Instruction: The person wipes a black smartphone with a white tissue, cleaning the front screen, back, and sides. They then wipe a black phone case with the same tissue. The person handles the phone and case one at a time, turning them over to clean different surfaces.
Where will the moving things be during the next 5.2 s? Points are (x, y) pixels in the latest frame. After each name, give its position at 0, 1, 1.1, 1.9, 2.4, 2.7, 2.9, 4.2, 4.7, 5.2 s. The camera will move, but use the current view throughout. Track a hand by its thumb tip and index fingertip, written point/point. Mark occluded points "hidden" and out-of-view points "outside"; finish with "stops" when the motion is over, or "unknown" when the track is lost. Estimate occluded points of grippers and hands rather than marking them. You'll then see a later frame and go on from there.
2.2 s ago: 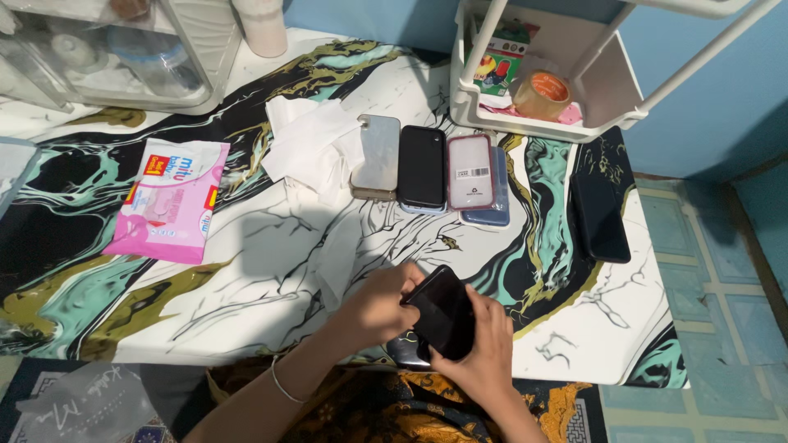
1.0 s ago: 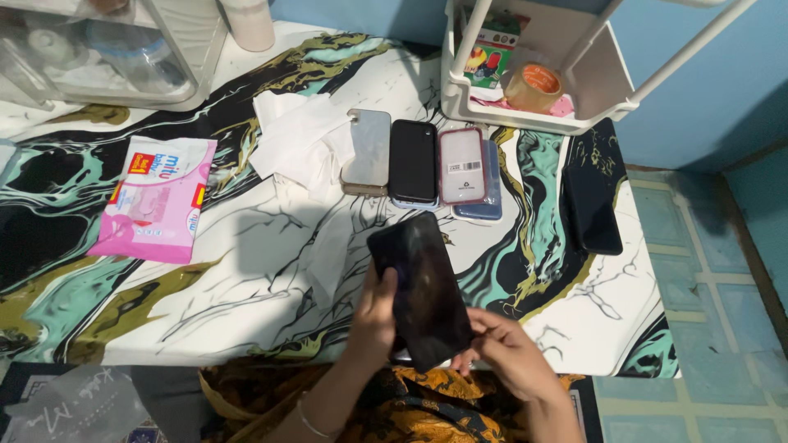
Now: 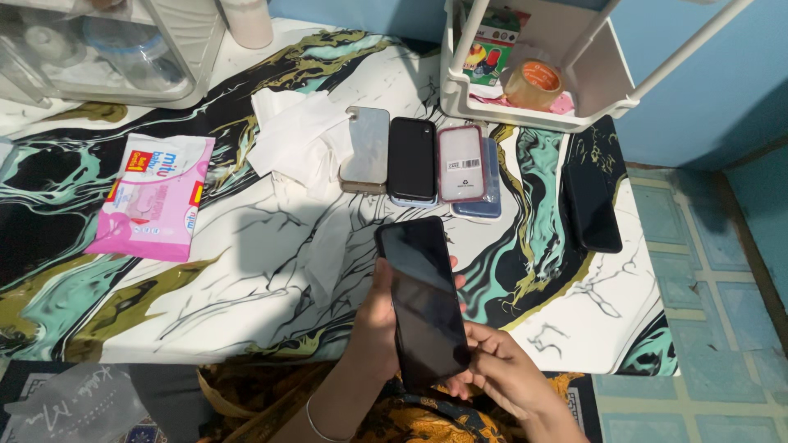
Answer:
dark smartphone with white sticker: (422, 302) (404, 298) (403, 297) (408, 297) (419, 301) (415, 293) (415, 292) (414, 307) (438, 302) (439, 303)
black phone case: (422, 304) (404, 301) (403, 299) (408, 299) (419, 304) (415, 296) (415, 294) (414, 309) (441, 302) (446, 302)
left hand: (376, 259)/(448, 265) (334, 300)/(390, 248) (329, 308)/(388, 247) (344, 302)/(390, 252) (369, 336)/(429, 261) (359, 302)/(412, 250) (355, 294)/(408, 249) (350, 324)/(426, 261) (373, 279)/(431, 255) (382, 270)/(441, 267)
right hand: (471, 366)/(439, 334) (462, 370)/(443, 345) (465, 371)/(442, 346) (466, 373)/(445, 340) (462, 367)/(449, 350) (464, 366)/(452, 346) (465, 363)/(453, 340) (490, 338)/(492, 319) (529, 342)/(492, 315) (474, 362)/(452, 362)

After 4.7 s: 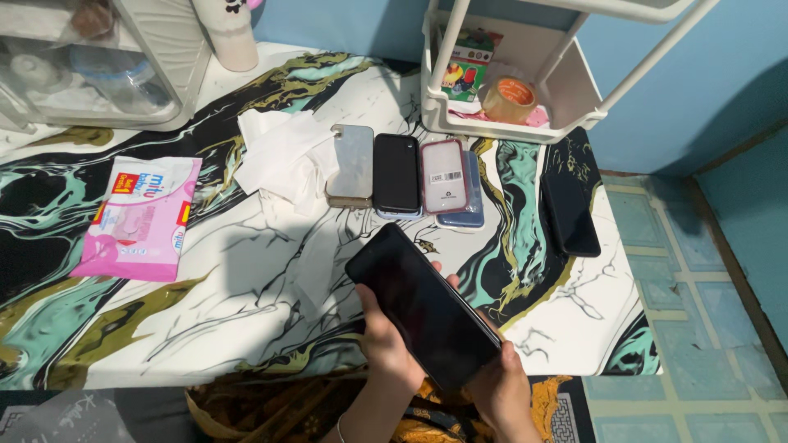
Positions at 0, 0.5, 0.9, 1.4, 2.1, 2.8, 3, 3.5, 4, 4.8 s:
dark smartphone with white sticker: (422, 308) (422, 309) (429, 308) (423, 323) (420, 327) (443, 341) (451, 357) (454, 361) (461, 361) (411, 310)
black phone case: (425, 308) (427, 307) (437, 298) (429, 302) (426, 295) (447, 306) (457, 312) (462, 322) (459, 314) (535, 290)
left hand: (357, 288)/(413, 262) (366, 278)/(423, 273) (457, 335)/(414, 270) (444, 355)/(445, 293) (427, 340)/(425, 283) (421, 328)/(439, 306) (434, 329)/(456, 315) (440, 336)/(466, 335) (447, 362)/(452, 332) (390, 300)/(408, 298)
right hand: (512, 343)/(476, 319) (460, 367)/(439, 368) (457, 371)/(455, 323) (466, 389)/(442, 320) (476, 373)/(470, 317) (498, 354)/(484, 323) (503, 350)/(482, 328) (504, 345)/(486, 326) (517, 327)/(491, 314) (609, 300)/(605, 293)

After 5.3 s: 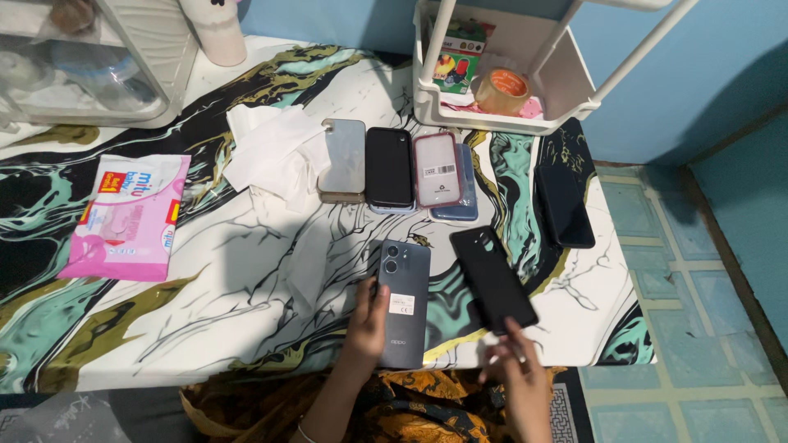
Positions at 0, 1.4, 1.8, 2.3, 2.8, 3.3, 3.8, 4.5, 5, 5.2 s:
dark smartphone with white sticker: (400, 305) (370, 321) (370, 321) (370, 321) (370, 321) (370, 321) (370, 321) (370, 321) (402, 298) (410, 302)
black phone case: (494, 279) (437, 308) stops
white tissue: (308, 265) (291, 264) (303, 234) (424, 268) (431, 323) (430, 319) (551, 370) (509, 331) (509, 300) (509, 300)
small torn piece of white tissue: hidden hidden hidden hidden hidden (408, 295) (192, 186) (98, 206) stops
left hand: (381, 289)/(388, 283) (383, 283)/(383, 263) (403, 291)/(377, 287) (403, 247)/(417, 234) (437, 300)/(441, 293) (424, 264)/(430, 265) (200, 174)/(201, 180) (203, 246)/(152, 236) (422, 360)/(391, 288) (427, 364)/(390, 286)
right hand: (502, 349)/(510, 323) (301, 248)/(291, 236) (344, 224)/(345, 219) (480, 243)/(477, 242) (461, 311)/(458, 295) (457, 316)/(459, 312) (565, 331)/(555, 327) (545, 300)/(534, 301) (561, 307)/(551, 304) (564, 313)/(551, 306)

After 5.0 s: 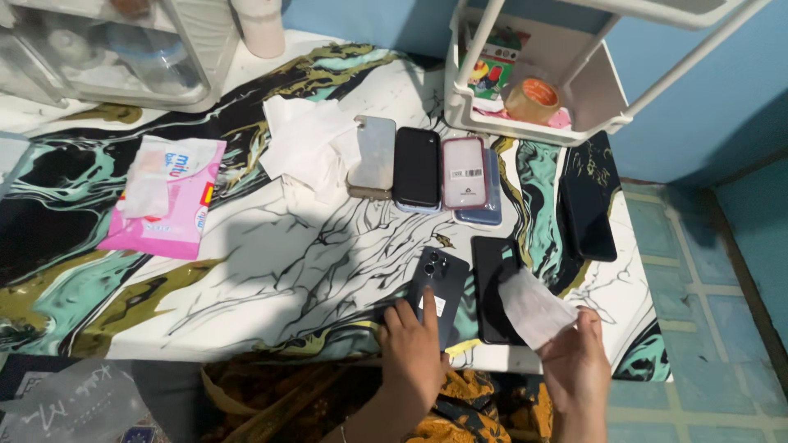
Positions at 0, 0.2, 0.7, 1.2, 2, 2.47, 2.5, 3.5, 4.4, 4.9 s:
dark smartphone with white sticker: (437, 295) (444, 300) (454, 316) (453, 329) (455, 319) (456, 220) (466, 211) (447, 228) (441, 207) (410, 166)
white tissue: (537, 308) (539, 307) (568, 302) (458, 321) (476, 241) (481, 180) (462, 186) (472, 159) (469, 152) (397, 231)
left hand: (448, 359)/(422, 285) (452, 363)/(421, 284) (438, 347)/(439, 303) (409, 317)/(451, 325) (409, 302)/(462, 314) (429, 202)/(468, 208) (431, 199)/(470, 205) (433, 209)/(465, 225) (418, 206)/(458, 216) (375, 177)/(446, 187)
right hand: (590, 318)/(580, 315) (595, 324)/(581, 317) (569, 327)/(578, 300) (462, 400)/(469, 322) (460, 376)/(478, 278) (444, 284)/(473, 206) (440, 290)/(467, 211) (435, 249)/(464, 182) (419, 268)/(450, 185) (397, 321)/(398, 246)

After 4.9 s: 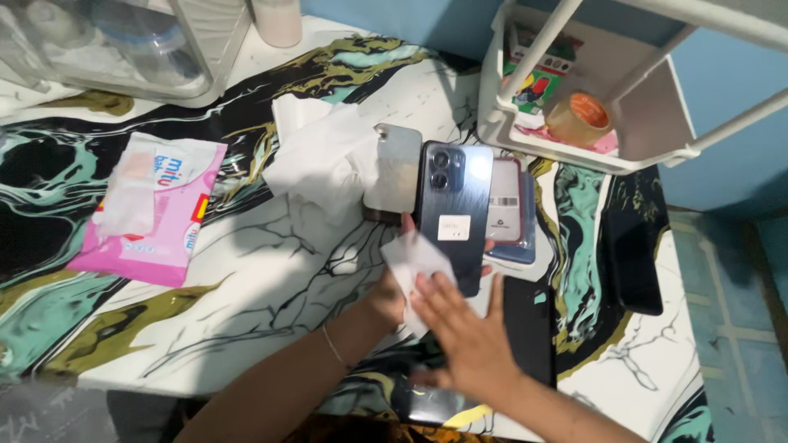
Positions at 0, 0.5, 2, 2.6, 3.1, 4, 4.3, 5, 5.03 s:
dark smartphone with white sticker: (453, 219) (441, 217) (491, 294) (491, 304) (509, 312) (488, 296) (488, 304) (452, 255) (451, 257)
white tissue: (419, 273) (437, 273) (515, 239) (532, 273) (541, 273) (545, 286) (545, 273) (483, 314) (484, 316)
left hand: (400, 213)/(486, 233) (392, 206)/(477, 214) (479, 332)/(492, 261) (485, 349)/(513, 271) (486, 360)/(517, 289) (478, 285)/(490, 260) (479, 284)/(502, 275) (443, 240)/(467, 246) (442, 240)/(466, 245)
right hand: (411, 382)/(419, 294) (426, 372)/(442, 280) (511, 314)/(511, 254) (576, 307)/(555, 253) (587, 324)/(578, 259) (559, 364)/(523, 262) (535, 352)/(543, 250) (501, 375)/(476, 289) (501, 374)/(476, 290)

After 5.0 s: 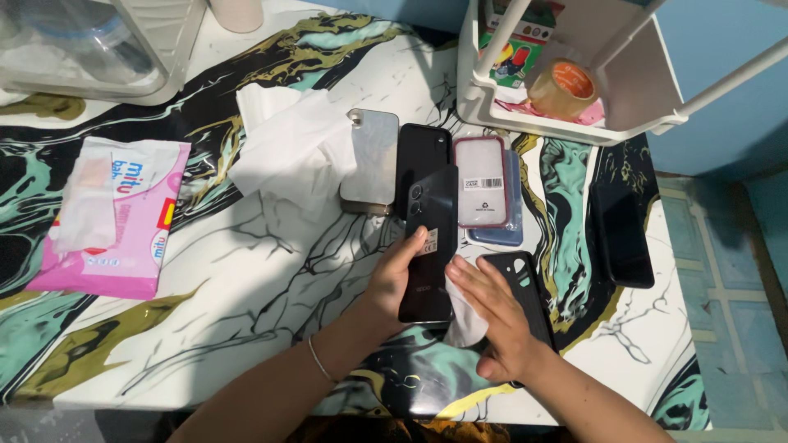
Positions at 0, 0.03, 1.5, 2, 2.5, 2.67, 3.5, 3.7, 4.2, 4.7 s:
dark smartphone with white sticker: (430, 246) (429, 248) (434, 236) (433, 259) (447, 277) (444, 274) (451, 319) (451, 321) (444, 269) (433, 269)
white tissue: (464, 308) (466, 310) (476, 283) (445, 293) (490, 250) (454, 277) (498, 261) (480, 267) (445, 288) (460, 252)
left hand: (419, 231)/(445, 235) (418, 230)/(444, 234) (409, 233)/(451, 222) (389, 238)/(464, 259) (419, 247)/(469, 261) (407, 249)/(463, 263) (446, 307)/(455, 283) (445, 304)/(455, 278) (398, 242)/(462, 263) (401, 239)/(452, 246)
right hand: (486, 372)/(456, 281) (486, 371)/(456, 282) (497, 306)/(487, 256) (437, 346)/(431, 292) (464, 317)/(470, 246) (445, 343)/(453, 260) (466, 324)/(471, 263) (467, 324)/(472, 260) (428, 364)/(429, 299) (461, 313)/(458, 250)

